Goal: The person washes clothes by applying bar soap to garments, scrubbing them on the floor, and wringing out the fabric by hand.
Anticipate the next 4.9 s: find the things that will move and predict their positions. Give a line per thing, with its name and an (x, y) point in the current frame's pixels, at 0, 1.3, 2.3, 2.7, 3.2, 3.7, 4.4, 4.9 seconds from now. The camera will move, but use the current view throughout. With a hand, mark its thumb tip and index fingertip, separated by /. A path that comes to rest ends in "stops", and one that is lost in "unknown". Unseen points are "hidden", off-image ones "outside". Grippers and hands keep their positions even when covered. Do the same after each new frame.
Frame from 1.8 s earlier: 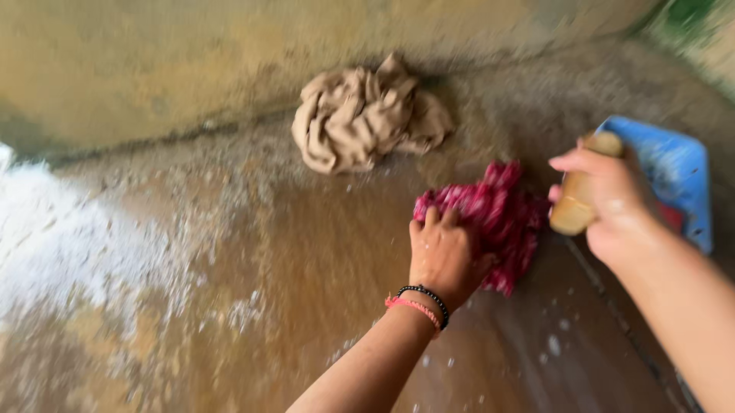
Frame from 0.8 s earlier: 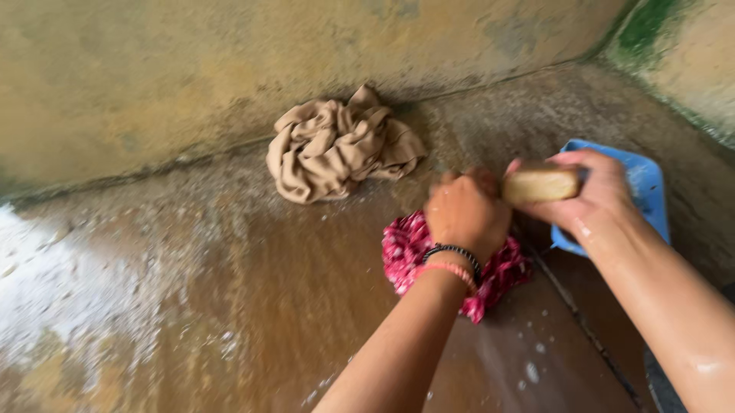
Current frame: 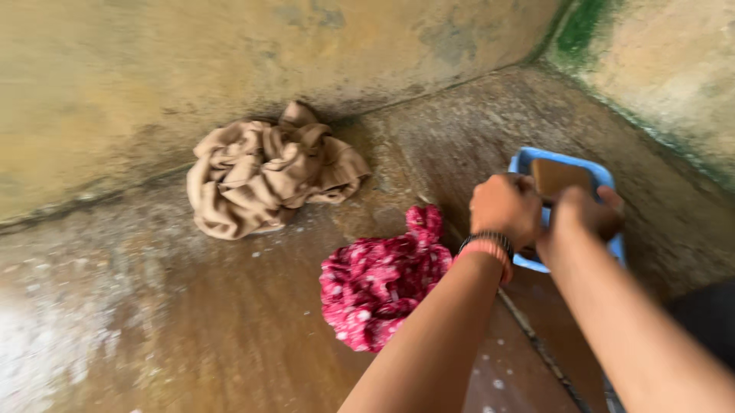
pink patterned garment: (382, 281) (377, 317) (378, 335) (386, 314) (374, 342) (364, 358) (398, 347) (393, 325)
large brown soap bar: (562, 181) (544, 198) stops
left hand: (532, 189)/(528, 187) (385, 259)/(358, 244) (369, 261)/(315, 259) (383, 306)/(379, 272) (369, 307)/(374, 269) (383, 300)/(380, 277) (387, 229)/(374, 239) (383, 209)/(369, 230)
right hand: (580, 191)/(579, 177) (394, 241)/(406, 249) (396, 256)/(394, 261) (408, 290)/(407, 274) (383, 281)/(390, 271) (380, 273)/(394, 279) (404, 216)/(393, 229) (398, 221)/(382, 238)

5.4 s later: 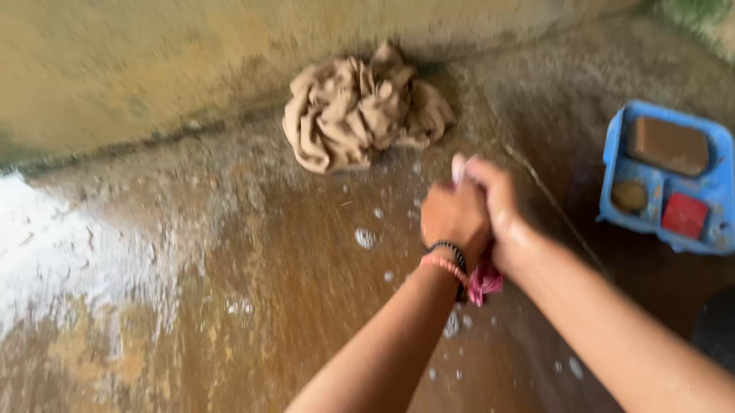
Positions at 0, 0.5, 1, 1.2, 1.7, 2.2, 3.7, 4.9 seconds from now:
pink patterned garment: (483, 273) (476, 269) (485, 241) (468, 259) (481, 200) (544, 8) (525, 127) (512, 202)
left hand: (468, 182)/(446, 191) (456, 165)/(443, 181) (454, 169)/(435, 197) (460, 181)/(457, 208) (443, 144)/(482, 134) outside/(505, 2) outside/(465, 46) outside
right hand: (481, 158)/(468, 174) (471, 172)/(456, 189) (485, 164)/(468, 181) (496, 173)/(487, 184) (476, 165)/(479, 167) outside outside outside

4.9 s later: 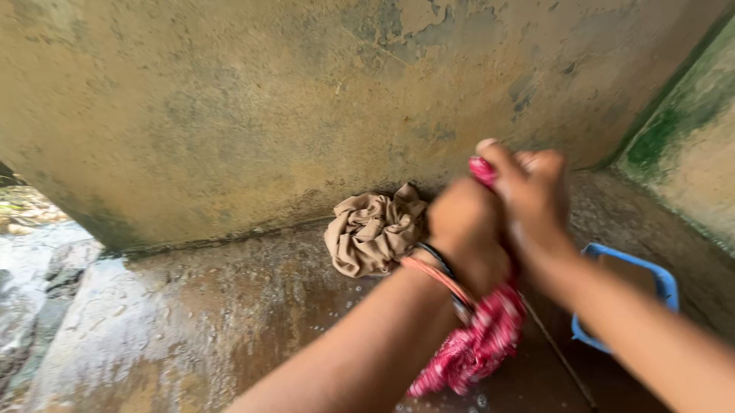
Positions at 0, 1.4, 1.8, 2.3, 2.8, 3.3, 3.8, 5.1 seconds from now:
pink patterned garment: (488, 315) (456, 263) (493, 265) (472, 270) (483, 329) (488, 308) (485, 324) (500, 304)
left hand: (468, 177)/(496, 190) (440, 144)/(453, 164) (466, 139)/(456, 159) (422, 143)/(443, 187) (482, 197)/(477, 192) (473, 169)/(478, 190) (439, 157)/(475, 183) (493, 174)/(512, 198)
right hand: (483, 157)/(489, 204) (517, 190)/(502, 205) (499, 128)/(480, 141) (488, 171)/(501, 204) (476, 159)/(477, 200) (469, 158)/(470, 195) (456, 153)/(462, 199) (488, 142)/(498, 194)

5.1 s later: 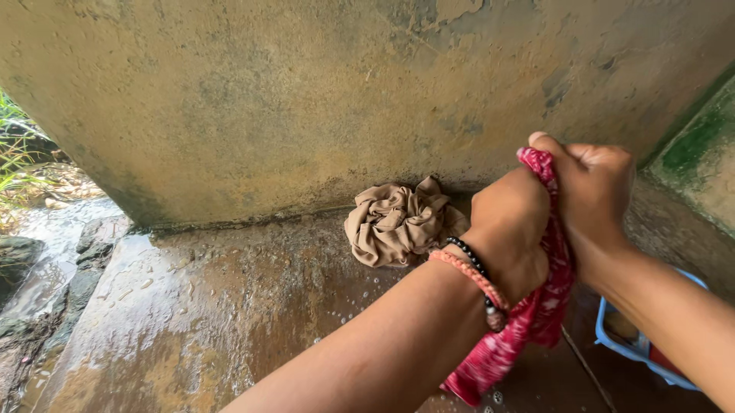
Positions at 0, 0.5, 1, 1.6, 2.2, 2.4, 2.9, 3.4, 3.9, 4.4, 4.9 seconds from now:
pink patterned garment: (534, 298) (519, 315) (491, 259) (524, 256) (547, 304) (491, 320) (523, 238) (480, 258) (509, 223) (482, 276) (421, 246)
left hand: (532, 164)/(551, 190) (497, 154)/(513, 182) (483, 103)/(486, 162) (549, 143)/(534, 180) (519, 179)/(525, 196) (489, 151)/(502, 179) (535, 250)/(530, 265) (488, 213)/(478, 210) (549, 277)/(536, 203) (580, 271)/(543, 258) (496, 237)/(489, 245)
right hand: (534, 129)/(541, 184) (520, 143)/(527, 209) (536, 198)/(549, 244) (583, 89)/(570, 146) (520, 118)/(532, 171) (533, 136)/(499, 147) (638, 47)/(603, 86) (537, 221)/(519, 173) (536, 179)/(530, 128) (516, 245)/(540, 189) (518, 247)/(519, 230)

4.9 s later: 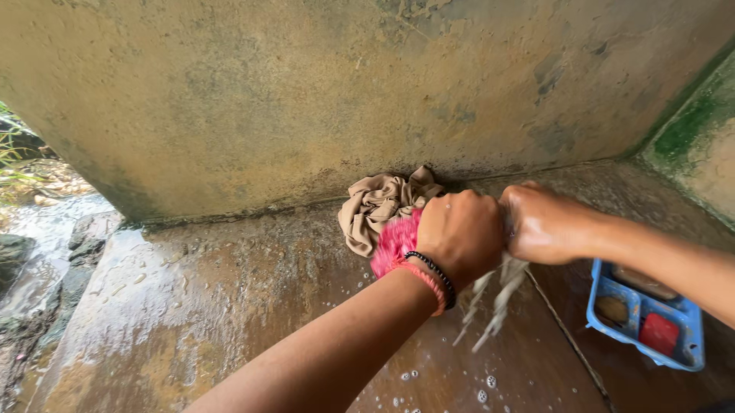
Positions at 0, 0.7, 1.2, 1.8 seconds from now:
pink patterned garment: (413, 239) (491, 246) (494, 206) (471, 266)
left hand: (488, 228)/(481, 236) (519, 206)/(499, 162) (531, 231)/(529, 206) (521, 265)/(509, 252)
right hand: (511, 238)/(512, 221) (495, 241)/(497, 147) (511, 196)/(527, 116) (503, 233)/(490, 200)

